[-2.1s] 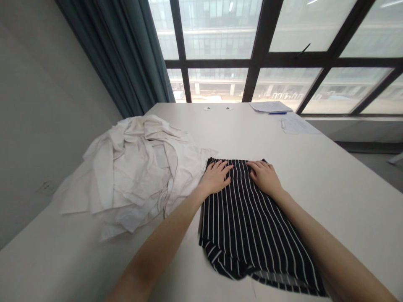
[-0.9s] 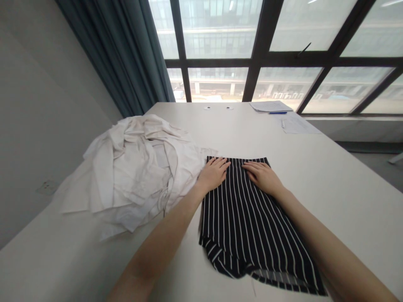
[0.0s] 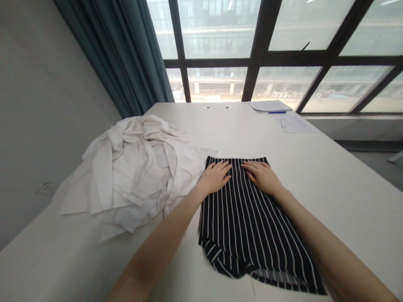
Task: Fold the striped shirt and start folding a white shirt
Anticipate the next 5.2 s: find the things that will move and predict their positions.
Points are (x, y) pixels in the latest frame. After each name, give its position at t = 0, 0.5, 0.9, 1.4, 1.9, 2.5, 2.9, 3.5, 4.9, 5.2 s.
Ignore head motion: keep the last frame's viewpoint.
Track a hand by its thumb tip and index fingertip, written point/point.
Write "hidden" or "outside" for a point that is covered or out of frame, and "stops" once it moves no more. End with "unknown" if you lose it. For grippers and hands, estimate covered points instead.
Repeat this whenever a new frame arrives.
left hand: (231, 176)/(232, 165) (226, 172)/(227, 163) (226, 172)/(227, 163) (228, 172)/(230, 164) (238, 181)/(236, 167) (239, 181)/(236, 167) (239, 182)/(233, 165) (236, 180)/(233, 164) (230, 175)/(227, 163) unknown
right hand: (247, 171)/(240, 165) (252, 167)/(249, 161) (252, 171)/(242, 165) (248, 173)/(238, 168) (249, 171)/(242, 164) (252, 168)/(247, 162) (247, 172)/(240, 166) (246, 172)/(240, 162) (261, 239)/(242, 221) (233, 238)/(217, 213)

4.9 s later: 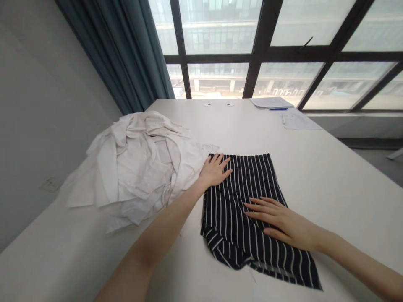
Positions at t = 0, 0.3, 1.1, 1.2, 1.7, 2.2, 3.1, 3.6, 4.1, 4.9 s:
black shirt with white stripes: (249, 213) (249, 213) (249, 213) (249, 213) (249, 213) (249, 213) (250, 214) (301, 207) (359, 196) (363, 188)
right hand: (262, 231)/(244, 213) (236, 229)/(220, 206) (261, 217)/(248, 208) (264, 213)/(254, 199) (269, 221)/(257, 201) (275, 184)/(270, 171) (271, 183)/(269, 179) (318, 180)/(317, 180) (383, 178)/(391, 174) (314, 183)/(306, 171)

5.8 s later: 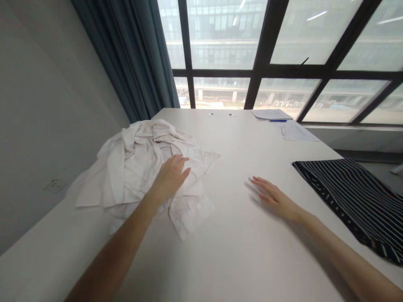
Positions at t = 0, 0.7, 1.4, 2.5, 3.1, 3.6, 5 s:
white shirt: (157, 175) (158, 175) (173, 181) (174, 191) (192, 194) (207, 199) (212, 202)
left hand: (189, 171)/(189, 162) (160, 161)/(157, 161) (193, 167)/(192, 173) (144, 157)/(146, 150) (205, 183)/(212, 178) (217, 200)/(230, 194) (213, 187)/(216, 189)
right hand: (260, 195)/(251, 181) (243, 200)/(235, 190) (244, 200)/(236, 190) (245, 199)/(236, 190) (245, 196)/(239, 186) (247, 194)/(244, 178) (244, 195)/(237, 192)

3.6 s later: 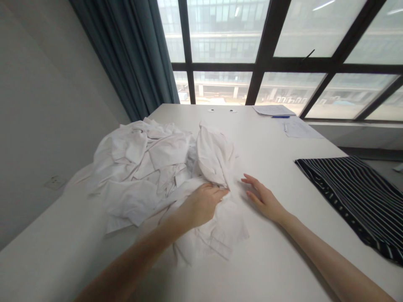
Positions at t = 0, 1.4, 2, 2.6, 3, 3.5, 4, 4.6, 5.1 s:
left hand: (217, 199)/(230, 193) (213, 186)/(216, 188) (169, 157)/(172, 157) (215, 194)/(220, 183) (208, 183)/(208, 184) (163, 157)/(162, 158) (173, 157)/(183, 156) (212, 191)/(212, 182) (212, 184)/(207, 186)
right hand: (248, 193)/(245, 176) (245, 193)/(237, 190) (262, 181)/(257, 180) (260, 184)/(256, 181) (260, 184)/(256, 182) (266, 178)/(264, 177) stops

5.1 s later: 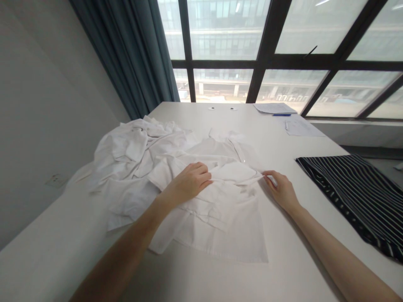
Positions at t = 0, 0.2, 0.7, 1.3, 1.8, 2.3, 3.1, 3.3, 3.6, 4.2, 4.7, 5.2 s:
white shirt: (207, 195) (207, 194) (205, 192) (200, 190) (201, 189) (200, 190) (200, 189) (200, 190) (201, 189) (198, 193) (197, 194) (199, 190)
left hand: (212, 182)/(207, 184) (209, 177)/(205, 180) (193, 162)/(188, 168) (124, 151)/(120, 142) (178, 158)/(180, 151) (172, 153)/(174, 155) (158, 149)/(160, 150) (156, 148)/(159, 150) (155, 150)/(159, 150) (191, 164)/(197, 160) (195, 149)/(197, 144) (197, 135)/(197, 137)
right hand: (265, 178)/(262, 176) (265, 178)/(262, 176) (265, 178)/(262, 176) (265, 178)/(262, 176) (266, 178)/(262, 176) (265, 178)/(262, 177) (264, 179)/(261, 178) (264, 179)/(261, 178) (265, 179)/(262, 177) (256, 188)/(252, 184) (257, 163)/(257, 156) (268, 150)/(266, 154)

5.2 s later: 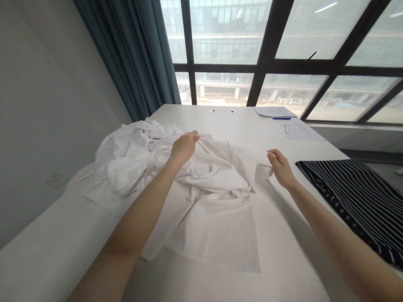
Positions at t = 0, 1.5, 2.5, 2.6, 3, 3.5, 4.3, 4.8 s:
white shirt: (199, 193) (209, 195) (212, 197) (211, 197) (219, 199) stops
left hand: (197, 138)/(197, 139) (189, 147)/(191, 148) (187, 148)/(190, 149) (187, 148)/(190, 148) (186, 147)/(190, 149) (190, 149)/(193, 149) (190, 150)/(193, 149) (193, 152)/(193, 149)
right hand: (268, 154)/(266, 157) (300, 180)/(299, 181) (302, 188)/(300, 177) (304, 187)/(304, 175) unknown

